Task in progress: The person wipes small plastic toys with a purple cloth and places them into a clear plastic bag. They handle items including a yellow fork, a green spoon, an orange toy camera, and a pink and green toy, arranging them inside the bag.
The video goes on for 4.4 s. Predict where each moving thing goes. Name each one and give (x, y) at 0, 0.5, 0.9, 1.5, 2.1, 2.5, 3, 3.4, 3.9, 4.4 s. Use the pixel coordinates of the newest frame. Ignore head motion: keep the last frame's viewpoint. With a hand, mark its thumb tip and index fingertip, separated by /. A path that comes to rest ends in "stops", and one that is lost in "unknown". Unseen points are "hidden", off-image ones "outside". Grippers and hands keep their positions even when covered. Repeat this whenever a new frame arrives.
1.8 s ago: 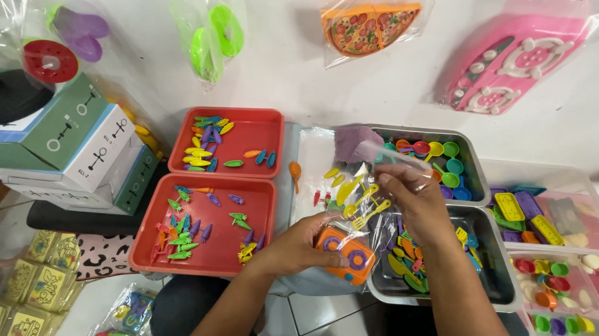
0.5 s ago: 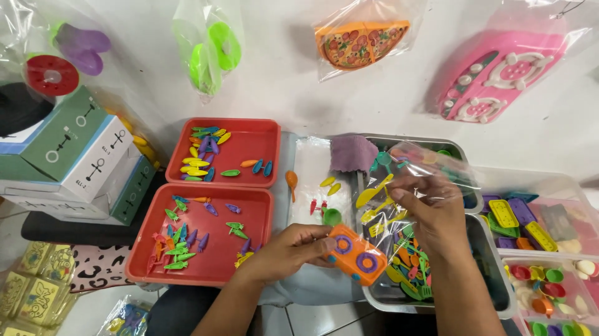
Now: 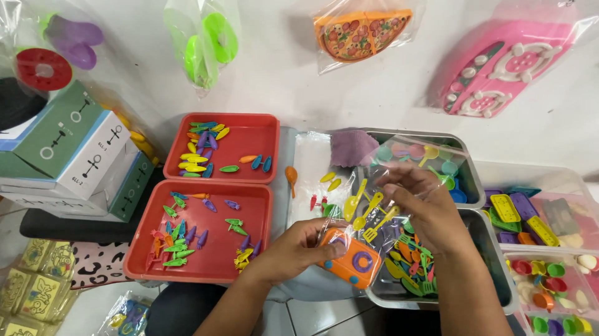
clear plastic bag: (388, 196) (367, 208) (363, 208) (367, 208) (362, 213) (368, 210) (372, 207) (370, 205) (368, 209) (369, 203)
orange toy stove with purple rings: (349, 257) (348, 249) (349, 248) (346, 248) (345, 249) (347, 243) (346, 243) stops
yellow toy utensils: (369, 213) (361, 211) (357, 213) (359, 212) (356, 219) (361, 213) (359, 215) (356, 215) stops
left hand: (341, 250)/(347, 231) (338, 251)/(344, 230) (337, 248)/(343, 227) (336, 250)/(342, 224) (339, 250)/(346, 230) (339, 251)/(342, 218) (338, 248)/(342, 221) (337, 246)/(340, 221) (339, 247)/(342, 229) (338, 248)/(341, 220)
right hand: (389, 191)/(384, 170) (371, 211)/(367, 198) (367, 216)/(363, 203) (357, 211)/(363, 199) (349, 214)/(345, 203) (355, 204)/(359, 199) (357, 208)/(361, 182) (367, 206)/(368, 181) (357, 206)/(360, 196) (354, 208)/(360, 200)

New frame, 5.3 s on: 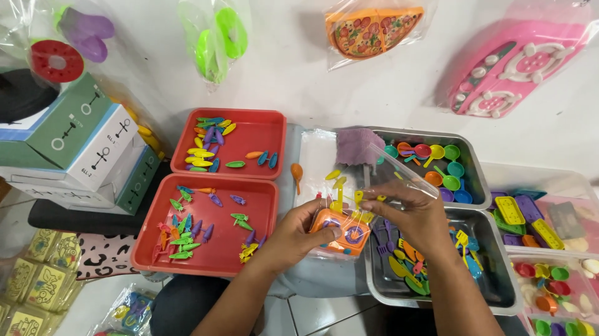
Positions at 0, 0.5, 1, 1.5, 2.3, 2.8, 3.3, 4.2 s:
clear plastic bag: (370, 196) (368, 201) (360, 193) (358, 202) (361, 198) (363, 205) (364, 206) (358, 195)
yellow toy utensils: (350, 203) (348, 212) (342, 205) (341, 207) (341, 212) (342, 209) (343, 211) (335, 203)
left hand: (332, 238)/(336, 215) (338, 257)/(347, 232) (334, 250)/(339, 227) (333, 252)/(338, 230) (334, 254)/(339, 234) (336, 244)/(341, 229) (339, 245)/(344, 231) (330, 232)/(335, 211)
right hand: (363, 207)/(366, 194) (357, 209)/(364, 196) (360, 213)/(368, 178) (363, 221)/(363, 209) (376, 198)/(375, 195) (361, 212)/(359, 202) (359, 217)/(357, 207) (367, 212)/(365, 198)

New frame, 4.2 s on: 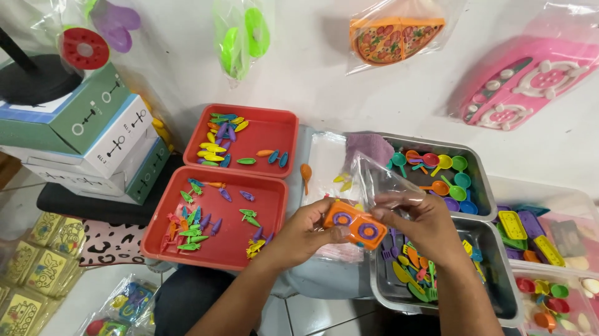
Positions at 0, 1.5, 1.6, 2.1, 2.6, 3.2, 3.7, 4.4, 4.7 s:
clear plastic bag: (373, 198) (302, 212) (300, 212) (300, 211) (306, 214) (343, 218) (332, 224) (365, 252) (338, 238)
orange toy stove with purple rings: (356, 225) (311, 265) (309, 261) (303, 258) (301, 256) (337, 257) (327, 258) (345, 294) (332, 285)
yellow toy utensils: (348, 203) hidden (309, 242) (302, 238) hidden hidden (331, 243) (335, 271) (336, 279)
pair of small pink-red toy vegetables: (327, 196) (327, 196) (327, 196) (327, 196) (352, 200) (364, 219) (373, 201) (411, 263) (370, 210)
left hand: (343, 232)/(348, 212) (297, 180)/(301, 164) (294, 179)/(298, 162) (302, 179)/(307, 162) (313, 189)/(322, 177) (353, 224)/(360, 208) (338, 207)/(351, 197) (365, 273)/(379, 264) (339, 210)/(346, 205)
right hand: (379, 215)/(378, 201) (349, 184)/(345, 172) (350, 183)/(346, 172) (335, 200)/(343, 194) (361, 211)/(366, 202) (363, 213)/(370, 211) (378, 210)/(379, 203) (418, 269)/(419, 259) (381, 220)/(380, 213)

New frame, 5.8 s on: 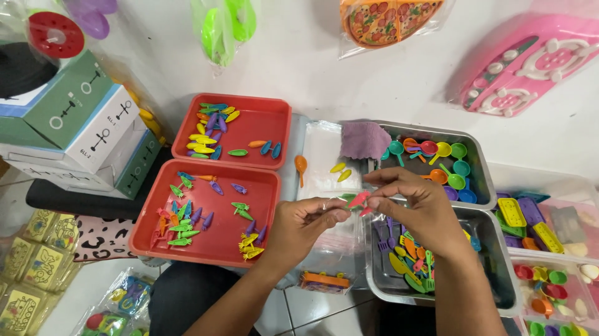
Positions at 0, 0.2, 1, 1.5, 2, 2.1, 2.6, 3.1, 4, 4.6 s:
clear plastic bag: (332, 238) (332, 238) (337, 234) (346, 222) (350, 213) (347, 209) (345, 198) (352, 210) (349, 203) (359, 199)
orange toy stove with purple rings: (325, 281) (324, 280) (325, 279) (328, 277) (336, 271) (337, 264) (339, 256) (345, 253) (346, 235) (349, 232)
yellow toy utensils: (329, 273) (329, 273) (333, 270) (334, 264) (343, 259) (345, 252) (351, 243) (349, 235) hidden hidden
pair of small pink-red toy vegetables: (361, 203) (355, 206) (357, 200) (354, 218) (356, 216) (351, 223) (352, 210) (352, 208) (349, 218) (351, 212)
left hand: (344, 214)/(344, 203) (344, 216)/(345, 202) (350, 242)/(352, 212) (344, 232)/(352, 226) (346, 248)/(354, 243) (345, 244)/(353, 240) (343, 242)/(354, 232) (342, 249)/(357, 228) (335, 244)/(340, 230) (341, 233)/(347, 216)
right hand: (369, 202)/(368, 199) (362, 205)/(362, 204) (363, 214)/(369, 177) (367, 217)/(361, 172) (370, 205)/(364, 189) (366, 212)/(357, 191) (364, 207)/(357, 192) (366, 200)/(359, 188) (356, 213)/(351, 200) (364, 200)/(361, 188)

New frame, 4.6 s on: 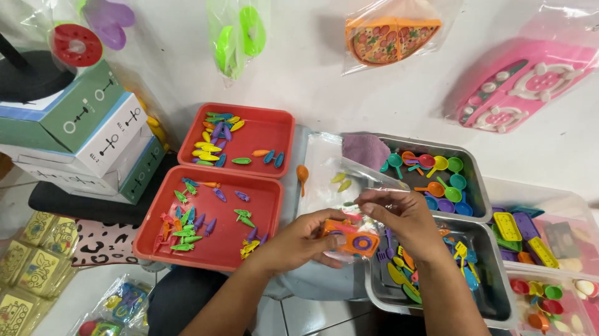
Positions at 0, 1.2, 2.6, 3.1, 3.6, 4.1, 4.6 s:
clear plastic bag: (360, 207) (350, 197) (346, 209) (345, 207) (330, 226) (310, 210) (306, 206)
orange toy stove with purple rings: (351, 239) (345, 219) (344, 229) (344, 226) (333, 260) (312, 260) (304, 259)
yellow toy utensils: hidden (353, 200) (349, 208) (348, 203) (336, 243) (315, 243) (306, 241)
pair of small pink-red toy vegetables: (353, 220) (341, 225) (331, 231) (330, 229) (321, 267) (306, 264) (296, 265)
pair of yellow toy corn cobs: (342, 181) (342, 181) (342, 181) (342, 181) (342, 181) (342, 181) (360, 175)
left hand: (343, 240)/(349, 224) (342, 242)/(341, 213) (328, 204)/(340, 199) (325, 203)/(336, 201) (321, 203)/(327, 187) (312, 190)/(319, 172) (306, 189)/(316, 177)
right hand: (365, 208)/(362, 197) (357, 225)/(361, 173) (344, 234)/(346, 184) (342, 230)/(347, 179) (339, 263)/(326, 228) (360, 212)/(359, 193) (354, 176)/(359, 176)

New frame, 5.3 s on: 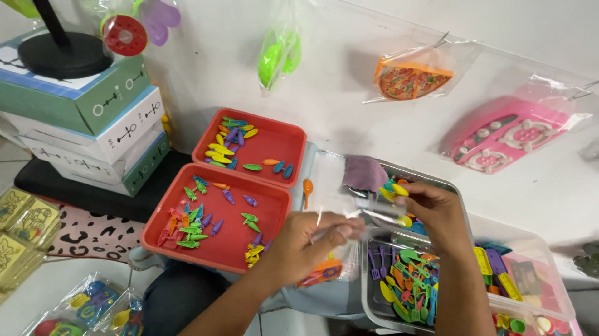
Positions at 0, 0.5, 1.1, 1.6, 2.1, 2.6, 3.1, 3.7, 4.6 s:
clear plastic bag: (356, 233) (377, 276) (422, 303) (329, 260) (333, 260) (333, 258) (332, 249) (357, 217) (380, 213)
orange toy stove with purple rings: (320, 273) (349, 313) (331, 303) (320, 297) (321, 291) (319, 293) (321, 290) (338, 260) (347, 264)
pair of yellow toy corn cobs: (393, 192) (454, 210) (464, 221) (438, 218) (404, 215) (391, 220) (361, 231) (384, 216) (381, 246)
left hand: (349, 235)/(362, 227) (370, 264)/(380, 257) (394, 303)/(406, 294) (346, 229)/(352, 223) (352, 238)/(356, 230) (349, 235)/(354, 228) (342, 218)/(347, 214) (348, 252)/(354, 241) (343, 265)/(356, 248)
right hand: (399, 202)/(401, 189) (442, 217)/(438, 196) (444, 232)/(445, 212) (425, 225)/(427, 205) (386, 229)/(390, 212) (377, 232)/(373, 218) (354, 248)/(351, 221) (377, 230)/(377, 220) (387, 224)/(384, 204)

